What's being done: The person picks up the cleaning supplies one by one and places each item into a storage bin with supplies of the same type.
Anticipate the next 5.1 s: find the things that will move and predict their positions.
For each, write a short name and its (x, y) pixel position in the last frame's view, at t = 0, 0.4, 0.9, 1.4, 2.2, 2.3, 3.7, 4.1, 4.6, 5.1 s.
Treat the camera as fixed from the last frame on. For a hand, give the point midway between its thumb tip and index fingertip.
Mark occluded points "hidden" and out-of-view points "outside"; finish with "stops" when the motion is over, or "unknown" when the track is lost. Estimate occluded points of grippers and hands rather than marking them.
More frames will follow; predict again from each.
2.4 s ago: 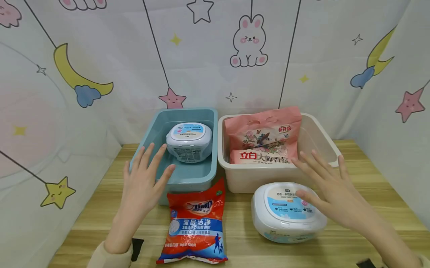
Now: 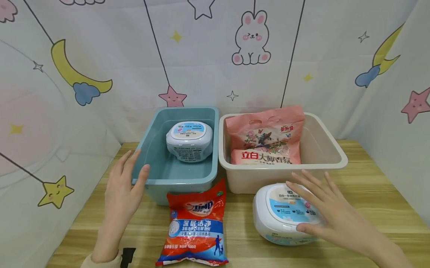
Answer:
left hand: (142, 158) (139, 159) (135, 160) (133, 162) (126, 160) (126, 161) (127, 158) (128, 160) (130, 161) (132, 162)
right hand: (286, 204) (285, 205) (285, 208) (284, 207) (284, 211) (284, 211) (277, 210) stops

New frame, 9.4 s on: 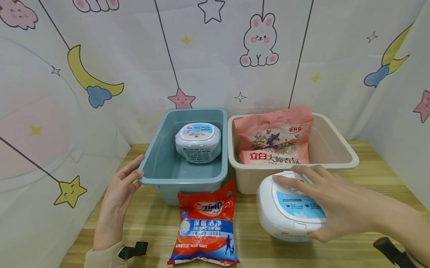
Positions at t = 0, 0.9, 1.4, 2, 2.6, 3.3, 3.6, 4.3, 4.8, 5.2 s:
white laundry pod tub with blue label: (296, 205) (291, 199) (284, 188) (271, 177) (260, 160) (243, 155) (237, 151) (216, 143) (205, 138) (197, 137)
right hand: (283, 206) (278, 201) (273, 189) (261, 176) (250, 157) (228, 147) (220, 143) (196, 134) (184, 127) (178, 126)

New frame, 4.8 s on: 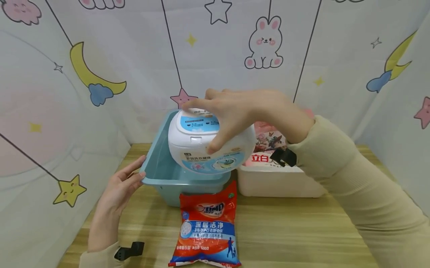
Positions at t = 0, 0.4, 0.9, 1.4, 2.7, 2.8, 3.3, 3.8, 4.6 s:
white laundry pod tub with blue label: (212, 139) (203, 138) (198, 140) (194, 145) (191, 153) (191, 154) (192, 157) (193, 160) (194, 162)
right hand: (191, 128) (184, 127) (180, 130) (177, 133) (175, 143) (175, 143) (177, 150) (177, 154) (179, 157)

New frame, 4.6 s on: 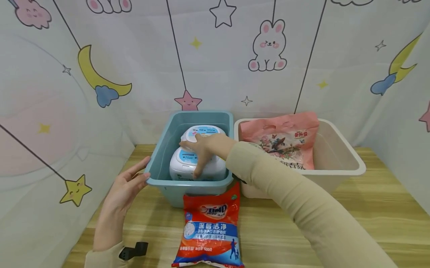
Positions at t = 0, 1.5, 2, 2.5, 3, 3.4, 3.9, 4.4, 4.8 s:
right hand: (183, 158) (182, 164) (183, 165) (185, 165) (189, 164) (193, 162) (196, 160) (204, 153) (209, 152)

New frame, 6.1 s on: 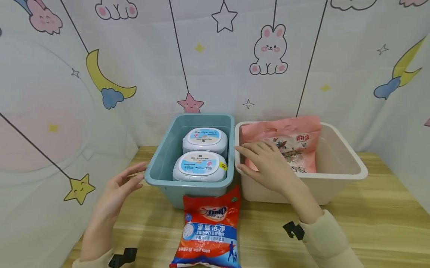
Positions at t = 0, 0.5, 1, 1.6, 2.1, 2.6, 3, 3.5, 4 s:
left hand: (144, 169) (142, 168) (146, 169) (156, 168) (165, 170) (173, 173) (182, 178) (194, 186) (201, 193)
right hand: (233, 157) (244, 163) (251, 164) (262, 169) (273, 173) (279, 173) (284, 172) (296, 170) (305, 169)

